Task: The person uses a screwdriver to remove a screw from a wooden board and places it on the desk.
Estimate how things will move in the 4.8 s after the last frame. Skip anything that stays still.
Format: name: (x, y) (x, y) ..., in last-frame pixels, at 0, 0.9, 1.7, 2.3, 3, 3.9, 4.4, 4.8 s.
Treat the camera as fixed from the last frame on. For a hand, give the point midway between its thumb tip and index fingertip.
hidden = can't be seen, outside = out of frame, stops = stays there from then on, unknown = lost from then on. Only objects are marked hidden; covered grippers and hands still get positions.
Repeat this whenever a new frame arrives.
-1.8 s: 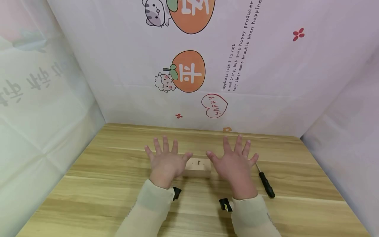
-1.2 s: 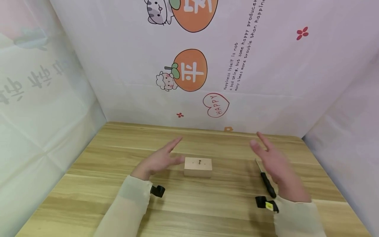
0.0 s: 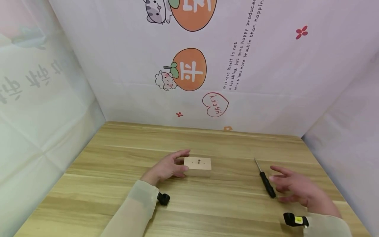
black-handled screwdriver: (265, 180) (262, 178) (248, 174) (241, 171) (247, 159) (266, 162) (255, 155) (253, 151)
right hand: (275, 172) (261, 176) (246, 177) (243, 173) (265, 150) (269, 141) (260, 137) (260, 129)

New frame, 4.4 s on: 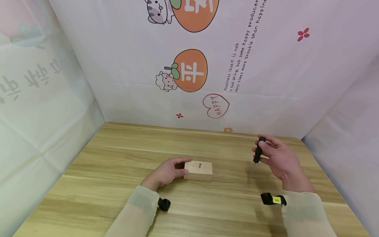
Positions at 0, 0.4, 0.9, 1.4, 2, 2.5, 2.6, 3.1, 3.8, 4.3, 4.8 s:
black-handled screwdriver: (256, 157) (255, 153) (239, 144) (222, 140) (210, 144) (208, 145) (207, 145) (203, 145) stops
right hand: (262, 139) (261, 131) (250, 124) (232, 122) (219, 129) (214, 130) (214, 131) (207, 130) (206, 132) stops

